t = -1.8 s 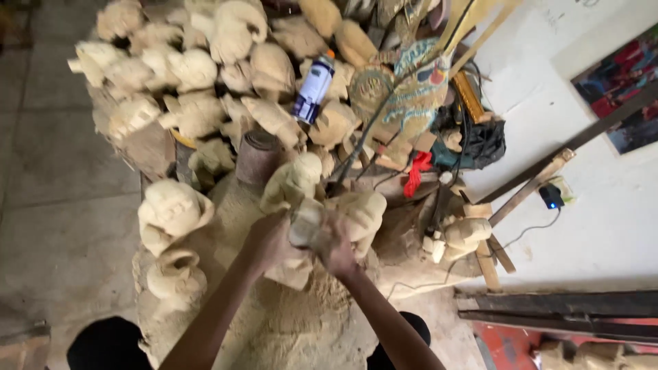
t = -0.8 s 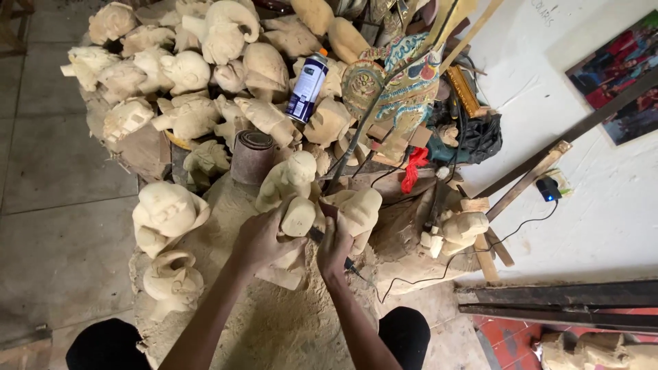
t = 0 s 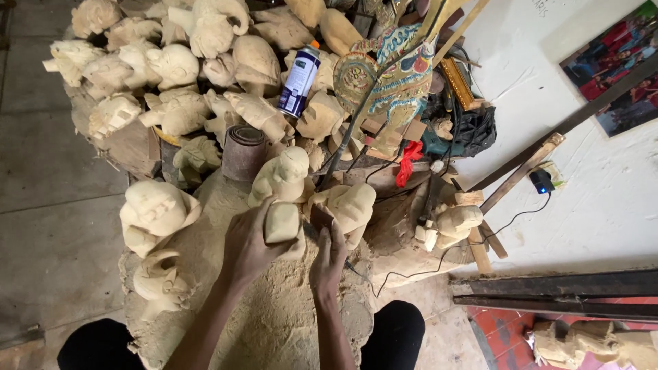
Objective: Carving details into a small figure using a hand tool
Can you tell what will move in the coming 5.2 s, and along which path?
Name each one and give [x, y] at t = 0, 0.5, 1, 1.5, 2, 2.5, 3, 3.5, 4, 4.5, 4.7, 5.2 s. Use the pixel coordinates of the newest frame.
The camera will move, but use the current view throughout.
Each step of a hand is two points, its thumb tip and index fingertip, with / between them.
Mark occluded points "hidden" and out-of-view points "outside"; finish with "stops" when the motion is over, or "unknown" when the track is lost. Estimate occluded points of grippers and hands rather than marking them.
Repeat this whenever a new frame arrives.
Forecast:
small piece of brown sandpaper: [320, 217] [312, 218] [309, 220] [302, 219] [301, 218] [309, 248] [318, 262] [310, 258] stops
black corded rotary carving tool: [343, 261] [343, 261] [343, 261] [343, 261] [343, 261] [343, 261] [343, 261] [307, 247] [305, 250] [310, 228] [303, 236] [309, 236]
left hand: [298, 242]/[276, 198] [310, 254]/[290, 208] [299, 256]/[290, 210] [301, 253]/[288, 212] [297, 252]/[286, 211] [283, 249]/[268, 205] [279, 253]/[277, 206] [295, 246]/[283, 204] [303, 230]/[282, 195] [296, 237]/[285, 198] [296, 243]/[289, 206] [296, 236]/[286, 197]
right hand: [326, 230]/[319, 210] [304, 237]/[306, 216] [307, 240]/[303, 222] [304, 242]/[299, 228] [306, 238]/[299, 224] [320, 252]/[321, 233] [335, 261]/[332, 243] [323, 264]/[328, 239] [320, 262]/[320, 235] [338, 259]/[339, 225] [337, 265]/[343, 233] [331, 257]/[333, 232]

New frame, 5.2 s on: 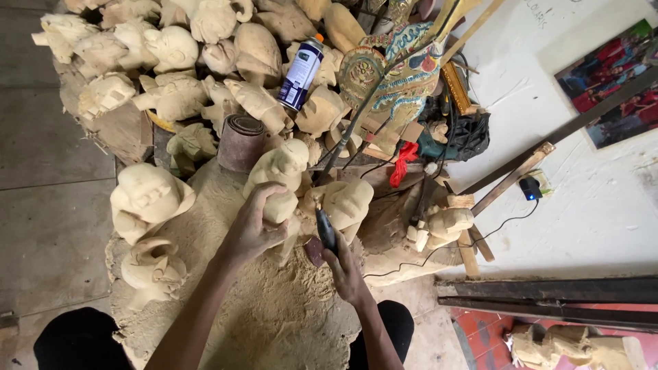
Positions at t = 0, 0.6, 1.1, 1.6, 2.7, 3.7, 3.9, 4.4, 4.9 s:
small pale wooden figure: [281, 219] [283, 225] [282, 233] stops
black corded rotary carving tool: [326, 230] [322, 219] [319, 242] [319, 235] [312, 236] [316, 231] [313, 227] [301, 231] [306, 224]
left hand: [291, 230]/[282, 190] [300, 239]/[291, 206] [297, 228]/[289, 192] [297, 224]/[286, 191] [298, 227]/[290, 192] [296, 221]/[287, 188] [292, 206]/[288, 188] [277, 195]/[283, 184] [278, 197]/[284, 187]
right hand: [324, 253]/[327, 228] [323, 247]/[328, 217] [306, 253]/[311, 239] [308, 243]/[313, 218] [303, 241]/[305, 217] [305, 235]/[303, 214] [303, 234]/[302, 213] [300, 230]/[297, 210] [301, 227]/[300, 208]

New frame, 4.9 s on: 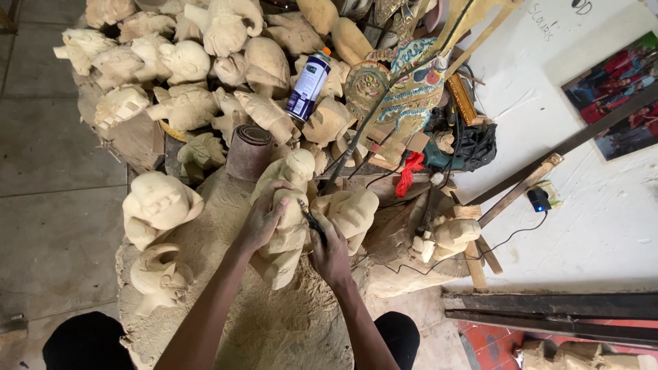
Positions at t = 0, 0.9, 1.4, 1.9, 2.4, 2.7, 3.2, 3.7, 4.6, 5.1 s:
black corded rotary carving tool: [314, 223] [310, 227] [312, 227] [318, 225] [312, 230] [313, 227] [314, 228] [310, 236] [315, 230] [315, 224]
left hand: [286, 202]/[292, 192] [284, 201]/[292, 193] [283, 199]/[293, 193] [286, 202]/[293, 195] [293, 209]/[294, 192] [297, 215]/[293, 193] [293, 211]/[297, 192] stops

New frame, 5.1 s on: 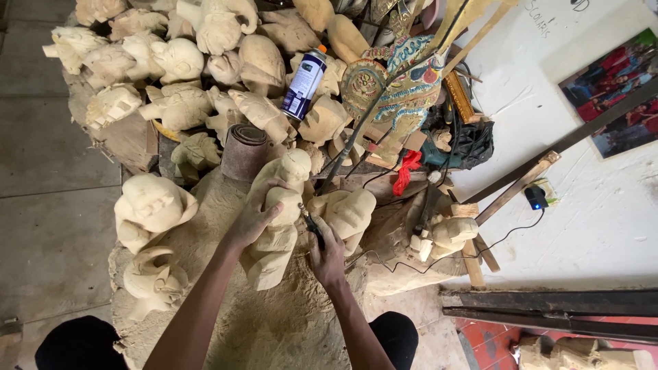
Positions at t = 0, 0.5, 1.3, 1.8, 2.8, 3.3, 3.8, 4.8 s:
left hand: [288, 209]/[293, 191] [288, 209]/[293, 191] [285, 209]/[290, 190] [276, 196]/[285, 188] stops
right hand: [308, 233]/[308, 217] [308, 230]/[308, 211] [305, 234]/[304, 216] [300, 233]/[296, 216] [298, 234]/[297, 231] [301, 235]/[303, 233] [305, 234]/[304, 228] [304, 231]/[301, 212]

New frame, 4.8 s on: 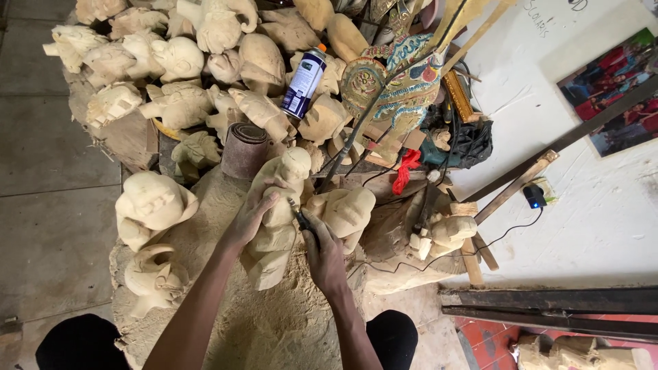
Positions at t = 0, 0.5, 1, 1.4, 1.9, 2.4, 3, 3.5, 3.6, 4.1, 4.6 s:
small pale wooden figure: [272, 237] [273, 236] [276, 235] [278, 234] [277, 232] [277, 230] [275, 223] [273, 217] stops
black corded rotary carving tool: [303, 222] [305, 216] [301, 225] [305, 224] [308, 228] [306, 228] [312, 229] [305, 232] [303, 232] [305, 236] [302, 237]
left hand: [280, 194]/[286, 187] [278, 197]/[286, 190] [276, 194]/[286, 190] [280, 192]/[291, 186] [284, 189]/[292, 187] [287, 188]/[296, 186] [288, 201]/[290, 186] [292, 211]/[281, 185] stops
right hand: [306, 230]/[303, 211] [304, 229]/[301, 207] [299, 233]/[293, 215] [307, 231]/[299, 214] [308, 231]/[303, 217] [308, 233]/[304, 222] [316, 237]/[309, 221] [309, 238]/[302, 231] [306, 238]/[301, 228] [298, 239]/[299, 225] [294, 240]/[294, 228]

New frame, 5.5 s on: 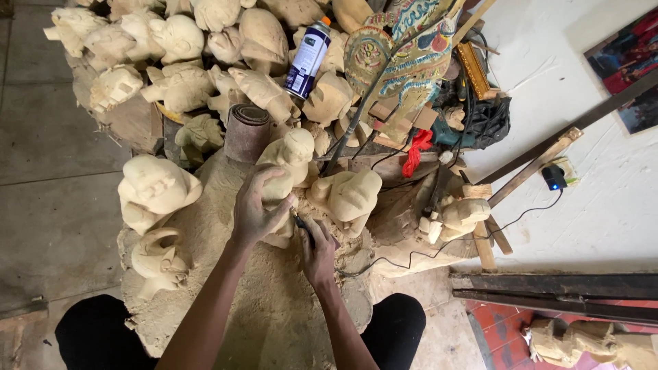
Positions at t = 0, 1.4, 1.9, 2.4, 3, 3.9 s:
right hand: [298, 230]/[297, 219] [300, 225]/[303, 209] [301, 223]/[304, 208] [303, 222]/[305, 208] [296, 230]/[298, 215] [301, 231]/[298, 223]

